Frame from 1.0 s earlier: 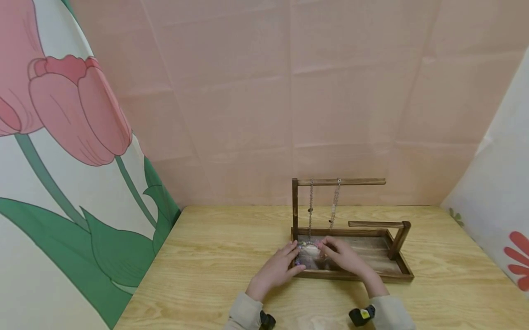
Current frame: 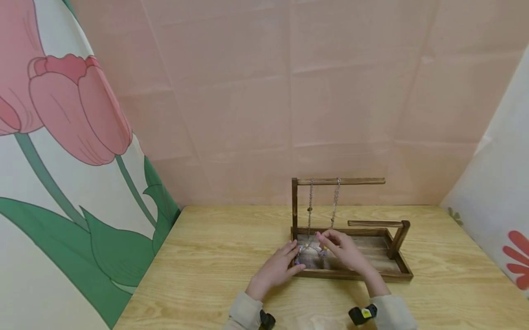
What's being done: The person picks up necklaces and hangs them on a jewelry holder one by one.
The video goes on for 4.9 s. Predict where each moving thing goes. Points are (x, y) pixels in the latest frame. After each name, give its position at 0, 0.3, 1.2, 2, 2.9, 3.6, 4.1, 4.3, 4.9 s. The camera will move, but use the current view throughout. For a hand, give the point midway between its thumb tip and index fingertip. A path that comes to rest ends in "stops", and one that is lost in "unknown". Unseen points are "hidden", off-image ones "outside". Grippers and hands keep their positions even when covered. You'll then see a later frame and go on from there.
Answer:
colorful beaded charm necklace: (314, 249) (315, 249) (321, 250) (327, 243) (330, 234) (334, 225) (337, 220) (338, 218) (343, 214)
right hand: (330, 241) (331, 239) (333, 230) (340, 222) (342, 212) (345, 205) (349, 199) (350, 196) (354, 192)

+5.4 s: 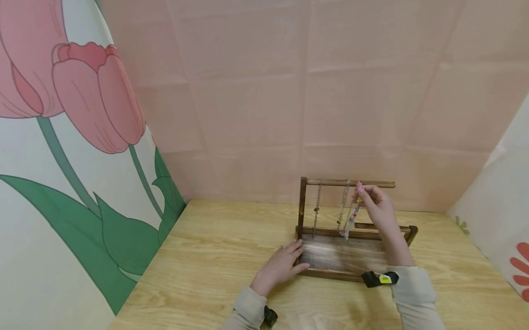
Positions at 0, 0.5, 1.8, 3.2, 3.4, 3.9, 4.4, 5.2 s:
colorful beaded charm necklace: (353, 212) (361, 211) (377, 211) (392, 206) (392, 205) (392, 204) (392, 202) (387, 199)
right hand: (368, 191) (374, 190) (392, 189) (408, 187) (408, 185) (409, 184) (408, 182) (404, 176)

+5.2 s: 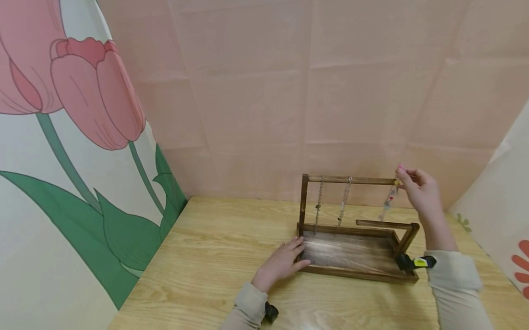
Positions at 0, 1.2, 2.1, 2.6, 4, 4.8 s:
colorful beaded charm necklace: (389, 196) (380, 196) (375, 198) (373, 202) (371, 209) (368, 208)
right hand: (407, 173) (396, 173) (391, 175) (389, 182) (386, 199) (387, 205)

